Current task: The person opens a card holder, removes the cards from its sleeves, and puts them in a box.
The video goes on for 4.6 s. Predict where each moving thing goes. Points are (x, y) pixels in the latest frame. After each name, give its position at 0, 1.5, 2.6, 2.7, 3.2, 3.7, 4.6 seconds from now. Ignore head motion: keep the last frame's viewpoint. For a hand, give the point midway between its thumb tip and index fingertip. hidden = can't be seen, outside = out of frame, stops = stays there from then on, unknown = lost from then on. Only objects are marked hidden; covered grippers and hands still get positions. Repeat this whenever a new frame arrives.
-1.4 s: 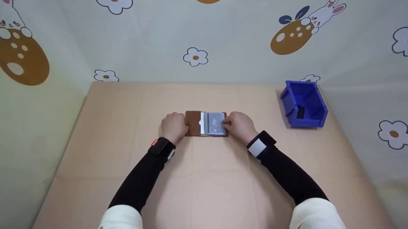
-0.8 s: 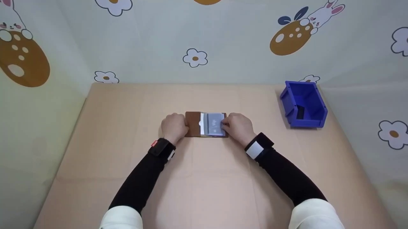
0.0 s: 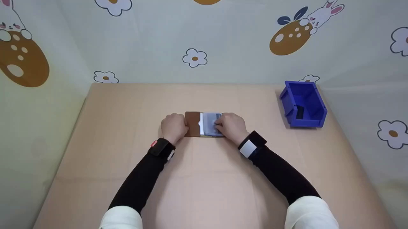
left hand: (181, 131) (201, 134) (202, 130) (202, 129) (191, 131) (183, 133) (182, 130)

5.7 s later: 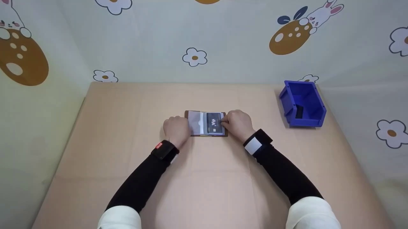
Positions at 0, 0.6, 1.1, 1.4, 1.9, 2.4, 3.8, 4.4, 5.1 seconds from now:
black VIP card: (214, 123) (214, 123) (214, 123) (214, 123) (214, 123) (214, 123) (210, 123) (205, 122) (201, 115)
left hand: (181, 130) (182, 130) (192, 124) (197, 125) (200, 129) (203, 130) (199, 130) (192, 129) (188, 123)

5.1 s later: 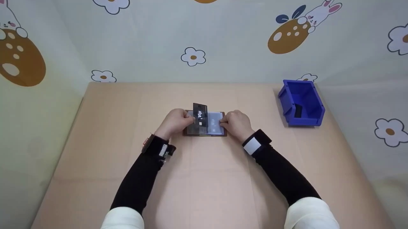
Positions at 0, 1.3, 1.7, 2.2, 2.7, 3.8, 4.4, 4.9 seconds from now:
black VIP card: (200, 115) (207, 110) (208, 111) (209, 111) (233, 104) (305, 97) (298, 110) (298, 110)
left hand: (187, 123) (194, 119) (194, 120) (195, 121) (187, 124) (184, 127) stops
right hand: (218, 125) (212, 116) (212, 117) (215, 116) (240, 110) (311, 102) (313, 104) (289, 102)

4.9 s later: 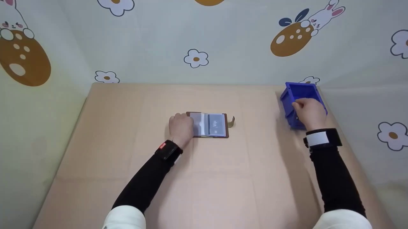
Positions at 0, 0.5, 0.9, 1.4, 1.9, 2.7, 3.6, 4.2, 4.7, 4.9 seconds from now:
left hand: (186, 128) (186, 128) (186, 128) (186, 129) (186, 128) (187, 128) (186, 129) (187, 129) (201, 134) (202, 131)
right hand: (291, 105) (245, 115) (225, 126) (220, 130) (219, 130) (219, 130) (210, 132) stops

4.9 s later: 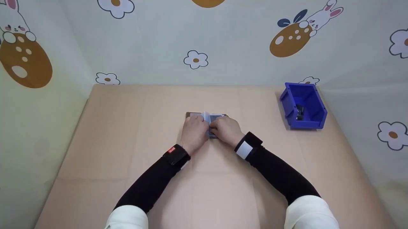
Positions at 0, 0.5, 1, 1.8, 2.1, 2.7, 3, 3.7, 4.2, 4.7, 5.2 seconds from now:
left hand: (202, 132) (203, 130) (193, 131) (185, 133) (185, 133) (186, 133) (185, 133) (185, 133) (185, 133) (190, 126) (199, 127)
right hand: (208, 132) (212, 131) (213, 131) (212, 130) (213, 131) (219, 125) stops

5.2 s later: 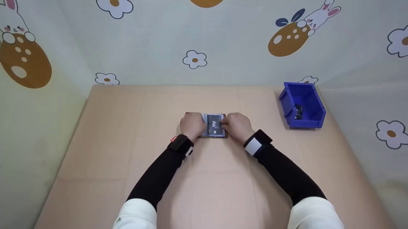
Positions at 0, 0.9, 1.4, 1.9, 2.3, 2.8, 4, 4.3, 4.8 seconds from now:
black VIP card: (214, 125) (214, 124) (214, 124) (213, 124) (208, 124) (203, 123) (199, 116) (203, 113) (209, 113)
left hand: (198, 127) (203, 129) (203, 129) (202, 129) (197, 129) (190, 128) (186, 122) (190, 121) (198, 120)

